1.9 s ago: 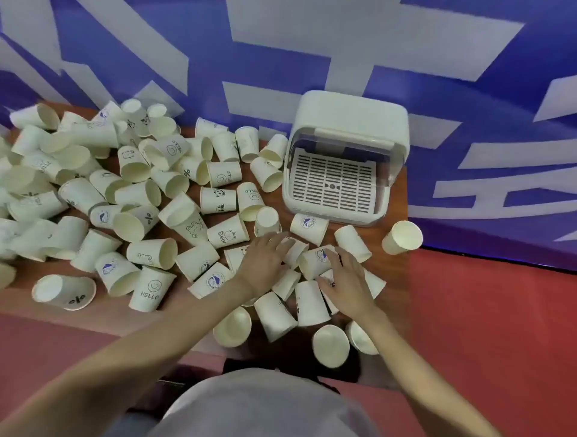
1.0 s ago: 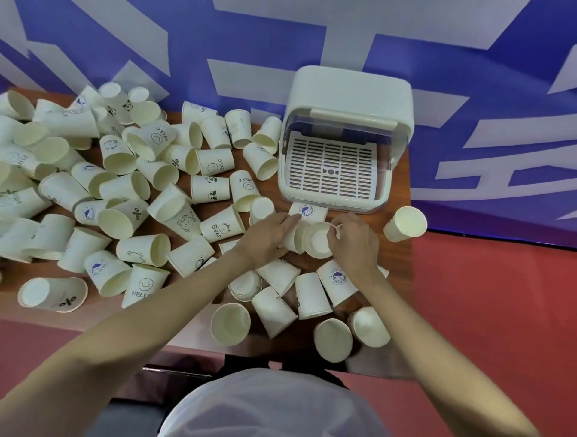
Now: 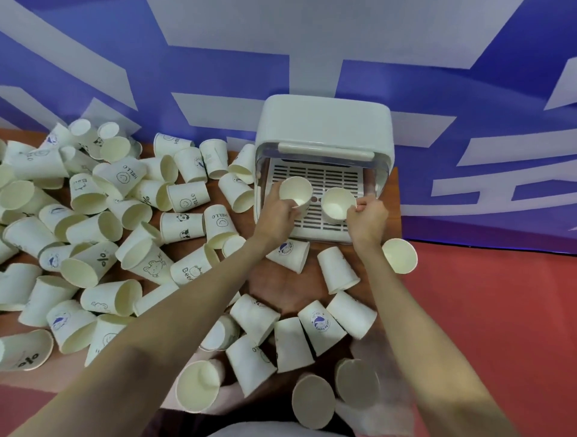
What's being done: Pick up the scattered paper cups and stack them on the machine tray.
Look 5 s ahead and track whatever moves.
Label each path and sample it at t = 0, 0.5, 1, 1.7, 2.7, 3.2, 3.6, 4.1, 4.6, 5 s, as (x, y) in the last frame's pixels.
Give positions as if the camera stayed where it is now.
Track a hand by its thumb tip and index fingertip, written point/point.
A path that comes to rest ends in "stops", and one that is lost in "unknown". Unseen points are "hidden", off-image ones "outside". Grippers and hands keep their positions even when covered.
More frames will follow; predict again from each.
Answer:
white paper cup: (296, 194) (293, 202) (295, 205) (297, 213) (297, 213) (297, 213) hidden hidden hidden hidden
white paper cup with blue print: (337, 205) (329, 207) (331, 209) (331, 216) (331, 216) (331, 216) hidden hidden hidden hidden
paper cup with blue whale logo: (289, 254) (289, 254) (289, 254) (286, 247) (290, 191) (295, 193) (294, 205) stops
white paper cup: (337, 269) (337, 269) (337, 269) (336, 270) (357, 205) (335, 203) (331, 209) stops
left hand: (296, 208)/(294, 211) (290, 216)/(290, 215) (293, 219)/(293, 208) (272, 273)/(280, 272) (282, 211)/(283, 208) (277, 212)/(283, 206) (273, 229)/(283, 224) (292, 263)/(295, 253) (318, 326)/(336, 308) (309, 336)/(331, 315)
right hand: (359, 209)/(356, 205) (349, 209)/(345, 211) (347, 211)/(354, 204) (355, 284)/(350, 270) (380, 202)/(382, 208) (356, 204)/(356, 206) (350, 205)/(353, 208) (355, 258)/(359, 250) (358, 340)/(369, 298) (355, 341)/(368, 300)

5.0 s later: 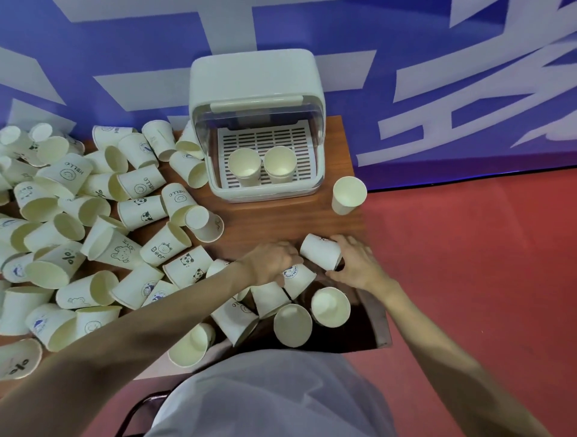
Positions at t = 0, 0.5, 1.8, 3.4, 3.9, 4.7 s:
paper cup with blue whale logo: (298, 279) (263, 237) (241, 158) (235, 166) (235, 166) hidden
white paper cup: (322, 251) (314, 198) (274, 161) (271, 164) (271, 164) hidden
white printed paper cup: (225, 275) (225, 275) (225, 275) (246, 251) (218, 138) (240, 160)
paper cup with percent sign: (270, 298) (270, 298) (270, 298) (292, 237) (289, 143) (277, 160)
left hand: (284, 282)/(301, 260) (261, 256)/(264, 221) (252, 179)/(234, 158) (238, 257)/(241, 257) (219, 160)/(221, 156) (230, 182)/(239, 178)
right hand: (325, 276)/(331, 238) (311, 214)/(320, 178) (272, 179)/(278, 140) (310, 225)/(313, 229) (314, 137)/(313, 146) (297, 149)/(300, 156)

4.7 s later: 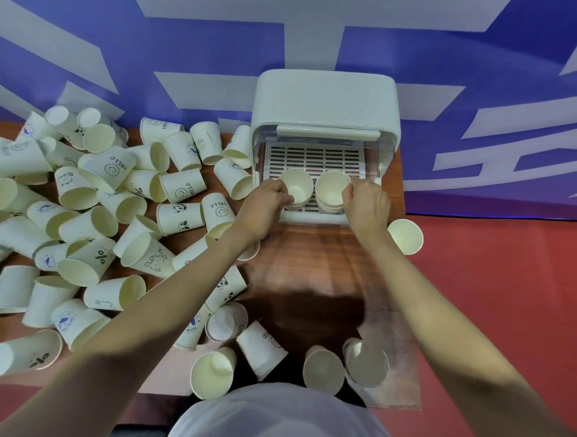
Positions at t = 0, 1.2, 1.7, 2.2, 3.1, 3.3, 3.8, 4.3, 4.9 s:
white paper cup: (249, 250) (246, 252) (290, 256) (281, 272) (293, 177) (295, 184) (295, 188) stops
white paper cup: (404, 237) (403, 240) (402, 238) (370, 249) (346, 183) (338, 187) (336, 194) stops
white paper cup: (366, 362) (366, 362) (366, 362) (366, 362) (366, 362) (366, 362) (366, 362) (366, 362) (362, 345)
left hand: (277, 206)/(288, 203) (241, 248)/(253, 231) (288, 264)/(301, 233) (278, 271)/(281, 250) (282, 193)/(278, 187) (285, 201)/(279, 195) (287, 212)/(283, 192) (305, 328)/(300, 318) (312, 344)/(308, 345)
right hand: (357, 183)/(357, 189) (397, 256)/(398, 241) (392, 255)/(394, 245) (368, 264)/(367, 261) (346, 207)/(344, 204) (342, 209)/(339, 209) (345, 217)/(346, 202) (369, 330)/(373, 311) (377, 332)/(377, 331)

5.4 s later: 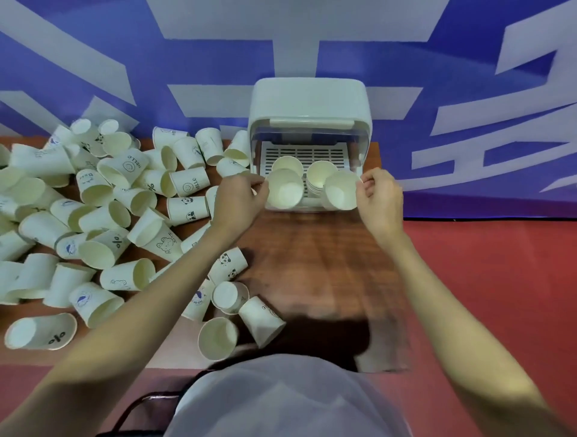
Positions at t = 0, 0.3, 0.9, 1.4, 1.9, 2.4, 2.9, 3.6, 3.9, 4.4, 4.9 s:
white paper cup: (284, 189) (280, 152) (287, 168) (286, 172) (286, 172) (286, 172) (286, 172) (286, 172) (286, 172) (286, 172) hidden
white paper cup: (342, 191) (330, 161) (323, 175) (322, 175) (322, 175) (322, 175) (322, 175) (322, 175) (322, 175) (322, 175) hidden
white printed paper cup: (230, 296) (230, 296) (230, 296) (230, 296) (231, 297) (248, 295) (280, 281) (283, 281) (277, 204) (285, 148) (288, 163)
white printed paper cup: (261, 321) (261, 321) (261, 321) (261, 321) (261, 321) (288, 308) (325, 288) (338, 278) (343, 229) (337, 155) (322, 171)
left hand: (265, 180)/(266, 189) (260, 144)/(261, 160) (278, 164)/(267, 162) (259, 211)/(249, 215) (237, 294)/(231, 276) (247, 297)/(237, 281) (270, 291)/(261, 271) (278, 268)/(287, 266) (273, 216)/(271, 212) (280, 168)/(279, 166) (274, 183)/(281, 180)
right hand: (362, 182)/(361, 183) (352, 156)/(350, 156) (339, 170)/(342, 171) (311, 219)/(311, 215) (284, 325)/(276, 300) (304, 298)/(301, 294) (344, 285)/(343, 280) (359, 273)/(357, 269) (365, 226)/(362, 223) (358, 155)/(353, 159) (340, 164)/(340, 173)

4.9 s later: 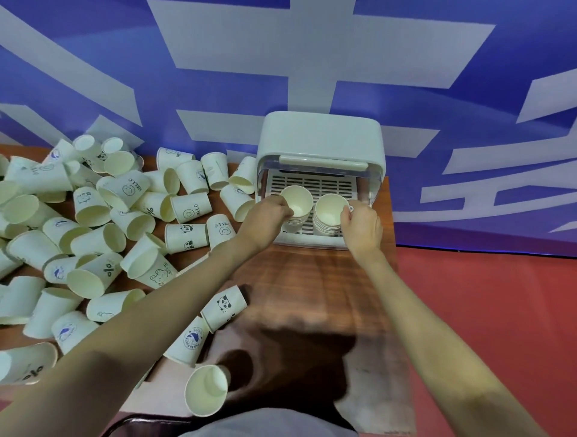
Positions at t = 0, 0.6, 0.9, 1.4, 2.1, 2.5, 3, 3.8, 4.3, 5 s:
paper cup with blue whale logo: (188, 341) (188, 341) (188, 341) (188, 342) (216, 297) (257, 214) (293, 197) (291, 208) stops
paper cup with panda print: (224, 307) (224, 307) (211, 313) (223, 310) (286, 281) (333, 219) (341, 201) (328, 211) stops
white paper cup: (207, 389) (207, 389) (207, 389) (207, 389) (207, 389) (207, 389) (207, 389) (207, 389) (207, 389) (211, 368)
left hand: (279, 221)/(287, 218) (228, 259)/(231, 252) (180, 315)/(186, 308) (157, 367)/(172, 334) (203, 284)/(212, 276) (243, 195)/(249, 189) (278, 181)/(283, 182) (252, 216)/(252, 209) (158, 313)/(161, 306) (133, 348)/(139, 344)
right hand: (350, 206)/(349, 214) (273, 264)/(272, 249) (233, 313)/(205, 289) (234, 320)/(217, 296) (286, 300)/(290, 300) (332, 241)/(331, 243) (341, 219)/(341, 221) (307, 251)/(311, 232) (215, 369)/(220, 341) (227, 352)/(229, 354)

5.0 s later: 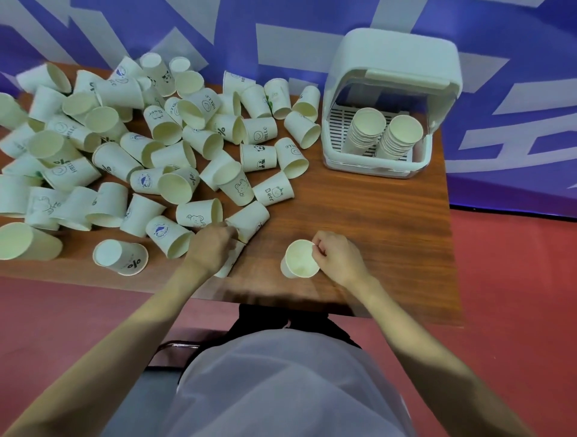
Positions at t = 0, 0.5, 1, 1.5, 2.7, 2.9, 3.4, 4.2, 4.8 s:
paper cup with HELLO smiley: (228, 258) (278, 242) (391, 98) (388, 99) (372, 122) stops
white paper cup: (300, 259) (349, 224) (432, 128) (421, 121) (405, 127) stops
paper cup with animal drawing: (199, 214) (199, 214) (199, 214) (199, 214) (199, 214) (199, 214) (206, 211) (250, 207) (368, 87)
white printed paper cup: (248, 221) (248, 221) (248, 221) (248, 221) (248, 221) (248, 221) (243, 230) (298, 216) (438, 106)
left hand: (227, 243)/(230, 241) (279, 226)/(280, 227) (382, 111)/(382, 109) (379, 115)/(380, 114) (263, 157)/(264, 150) (227, 180)/(229, 173) (198, 222)/(207, 215) (236, 217)/(239, 216) (354, 103)/(353, 105)
right hand: (316, 245)/(316, 248) (370, 219)/(369, 220) (454, 133)/(453, 132) (439, 124)/(438, 124) (323, 192)/(323, 182) (274, 217)/(272, 200) (257, 233)/(233, 215) (295, 230)/(299, 199) (421, 118)/(432, 120)

